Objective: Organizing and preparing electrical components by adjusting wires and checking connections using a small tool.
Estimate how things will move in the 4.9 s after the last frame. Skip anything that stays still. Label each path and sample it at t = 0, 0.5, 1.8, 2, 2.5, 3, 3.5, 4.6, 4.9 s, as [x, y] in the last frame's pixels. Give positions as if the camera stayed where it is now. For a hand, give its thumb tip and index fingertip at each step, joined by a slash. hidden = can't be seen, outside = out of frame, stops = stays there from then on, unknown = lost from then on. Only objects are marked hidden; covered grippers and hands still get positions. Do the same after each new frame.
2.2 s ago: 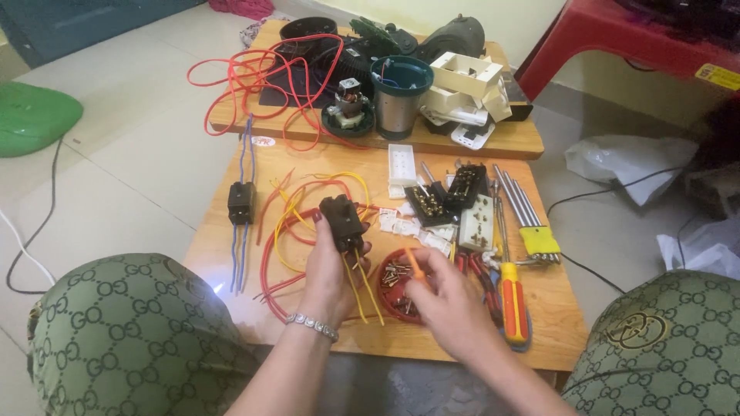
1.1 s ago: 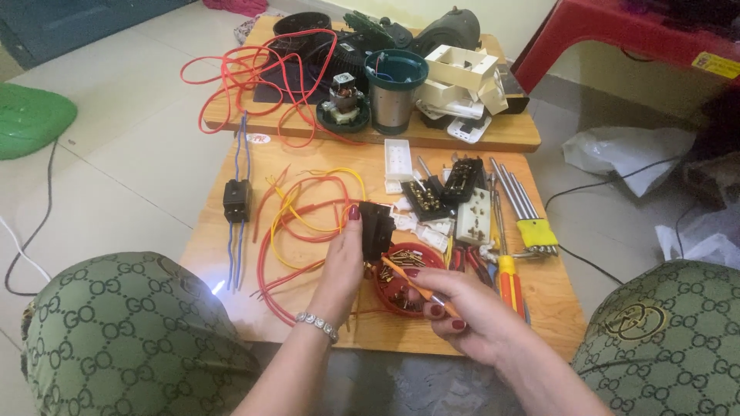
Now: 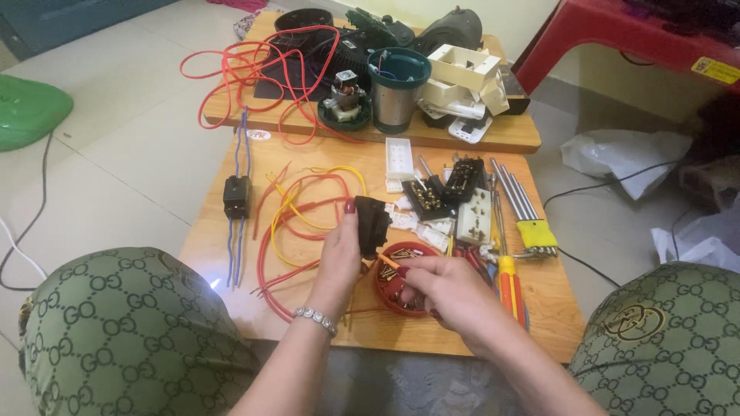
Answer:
black circuit breaker with yellow wires: [370, 225] [391, 233] [380, 230] [382, 233] [382, 234] [384, 234] [383, 235] [387, 236] [389, 237]
small orange screwdriver: [395, 266] [409, 273] [397, 270] [408, 273] [411, 275] [409, 278] [407, 272] [416, 279] [416, 279]
left hand: [349, 204]/[377, 215] [376, 214]/[381, 248] [361, 213]/[366, 251] [363, 216]/[379, 249] [361, 218]/[378, 238] [366, 217]/[381, 240] [362, 221]/[377, 246] [371, 214]/[391, 234] [371, 220]/[384, 246]
right hand: [408, 275]/[392, 265] [421, 282]/[404, 273] [416, 281]/[399, 267] [418, 283]/[401, 266] [417, 284]/[409, 264] [427, 270]/[418, 317] [413, 277]/[407, 276] [425, 290]/[409, 276] [424, 289]/[410, 278]

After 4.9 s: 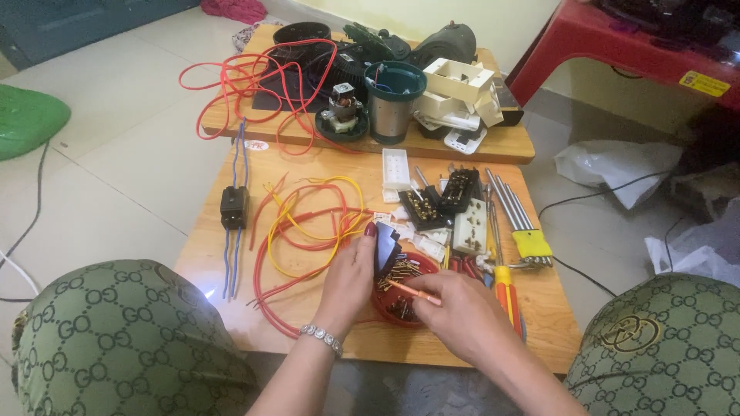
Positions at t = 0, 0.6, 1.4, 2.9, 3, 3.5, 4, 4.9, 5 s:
left hand: [367, 232]/[380, 258] [376, 232]/[389, 240] [371, 224]/[383, 253] [369, 222]/[383, 246] [365, 220]/[383, 242] [367, 220]/[383, 240] [366, 220]/[382, 241] [373, 222]/[386, 252] [373, 223]/[385, 248]
right hand: [420, 301]/[406, 290] [426, 296]/[411, 285] [420, 299]/[417, 287] [416, 297]/[418, 293] [411, 288]/[410, 303] [413, 288]/[416, 313] [414, 292]/[415, 300] [410, 296]/[411, 300] [413, 288]/[418, 320]

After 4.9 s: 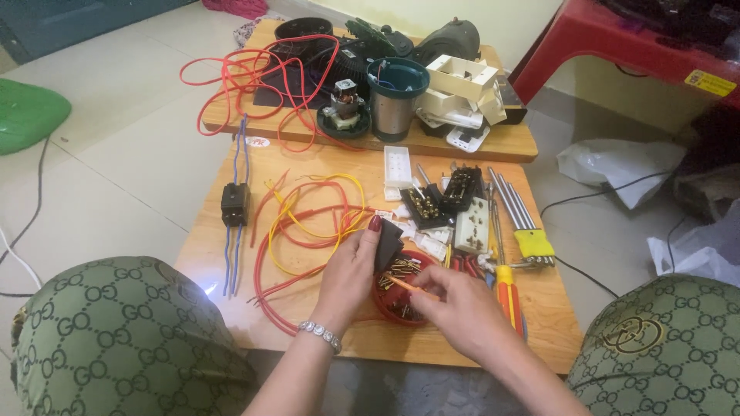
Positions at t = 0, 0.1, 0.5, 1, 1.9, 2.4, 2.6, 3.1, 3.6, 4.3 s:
black circuit breaker with yellow wires: [387, 244] [387, 244] [388, 244] [390, 245] [385, 242] [334, 221] [332, 221] [342, 223] [356, 226] [368, 228]
small orange screwdriver: [409, 287] [407, 286] [406, 286] [404, 287] [410, 300] [406, 281] [401, 279] [481, 257] [428, 248] [393, 265]
left hand: [375, 220]/[388, 250] [375, 221]/[387, 247] [375, 221]/[385, 254] [377, 221]/[384, 258] [371, 214]/[383, 258] [311, 211]/[347, 218] [308, 211]/[343, 217] [325, 218]/[346, 224] [335, 216]/[362, 230] [349, 216]/[373, 234]
right hand: [412, 296]/[412, 300] [414, 287]/[419, 319] [412, 294]/[402, 293] [414, 289]/[413, 319] [410, 291]/[397, 302] [377, 298]/[375, 311] [382, 308]/[378, 307] [455, 277]/[462, 272] [437, 267]/[427, 248] [407, 269]/[393, 267]

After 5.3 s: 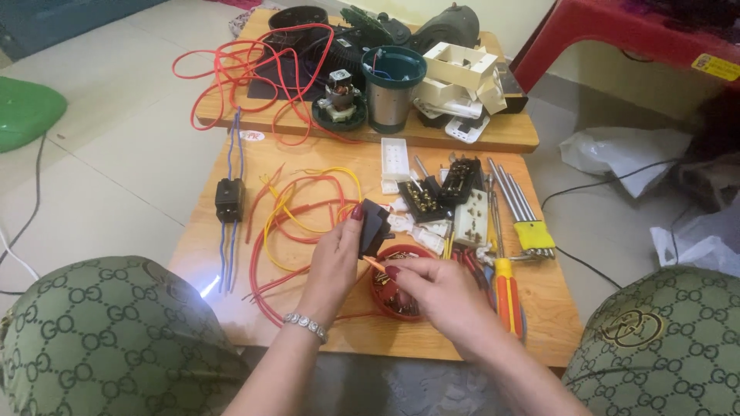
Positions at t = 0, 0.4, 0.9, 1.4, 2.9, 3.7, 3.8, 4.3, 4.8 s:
black circuit breaker with yellow wires: [372, 228] [369, 229] [369, 229] [370, 230] [386, 230] [377, 223] [379, 223] [388, 228] [384, 226]
small orange screwdriver: [379, 267] [376, 268] [378, 270] [383, 269] [413, 264] [419, 262] [420, 263] [421, 273] [414, 270]
left hand: [356, 211]/[359, 249] [353, 214]/[360, 251] [356, 212]/[363, 251] [354, 217]/[367, 241] [386, 230]/[384, 219] [385, 232]/[367, 224] [387, 235]/[381, 229] [395, 245]/[389, 233] [390, 238]/[379, 231]
right hand: [393, 271]/[379, 272] [393, 278]/[376, 266] [397, 278]/[387, 293] [399, 272]/[399, 305] [434, 273]/[413, 260] [425, 273]/[415, 252] [427, 271]/[421, 265] [425, 281]/[418, 280] [424, 278]/[413, 268]

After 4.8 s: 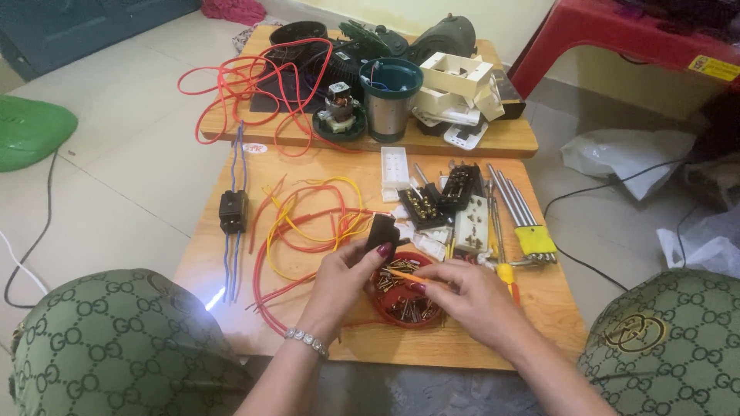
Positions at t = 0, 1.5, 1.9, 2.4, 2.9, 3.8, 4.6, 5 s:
black circuit breaker with yellow wires: [383, 236] [368, 231] [374, 235] [374, 227] [371, 234] [372, 235] [367, 235] [376, 231]
small orange screwdriver: [413, 278] [391, 263] [383, 267] [403, 283] [384, 271] [384, 270] [382, 270] [403, 279]
left hand: [388, 247]/[378, 240] [350, 226]/[353, 259] [362, 229]/[350, 262] [363, 227]/[369, 232] [360, 231]/[360, 264] [364, 233]/[364, 264] [358, 232]/[353, 267] [367, 231]/[375, 239]
right hand: [423, 287]/[412, 277] [396, 271]/[388, 258] [389, 275]/[381, 262] [399, 272]/[383, 269] [393, 281]/[388, 275] [397, 279]/[388, 271] [394, 281]/[382, 267] [409, 278]/[389, 278]

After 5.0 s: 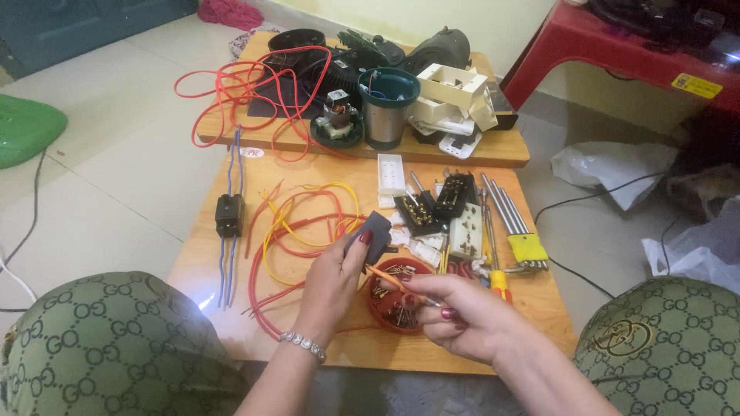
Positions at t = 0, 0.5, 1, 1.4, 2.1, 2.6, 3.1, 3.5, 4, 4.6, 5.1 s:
black circuit breaker with yellow wires: [373, 237] [373, 244] [367, 238] [361, 239] [357, 236] [358, 235] [359, 234] [365, 235] [365, 236] [363, 235] [372, 238]
small orange screwdriver: [400, 284] [384, 280] [376, 274] [381, 276] [368, 270] [365, 271] [380, 280] [377, 279] [377, 279] [380, 283] [390, 291]
left hand: [365, 237]/[371, 245] [365, 241]/[366, 267] [351, 240]/[363, 257] [342, 235]/[360, 264] [334, 227]/[355, 262] [343, 238]/[359, 253] [339, 231]/[337, 263] [347, 229]/[349, 263] [346, 229]/[352, 263] [344, 229]/[349, 263] [353, 235]/[355, 258]
right hand: [406, 283]/[386, 283] [398, 291]/[382, 280] [388, 284]/[380, 277] [396, 288]/[381, 277] [386, 276]/[372, 270] [383, 279]/[370, 273] [388, 292]/[377, 283] [387, 285]/[383, 286] [389, 289]/[387, 292] [387, 289]/[381, 294] [393, 288]/[377, 289]

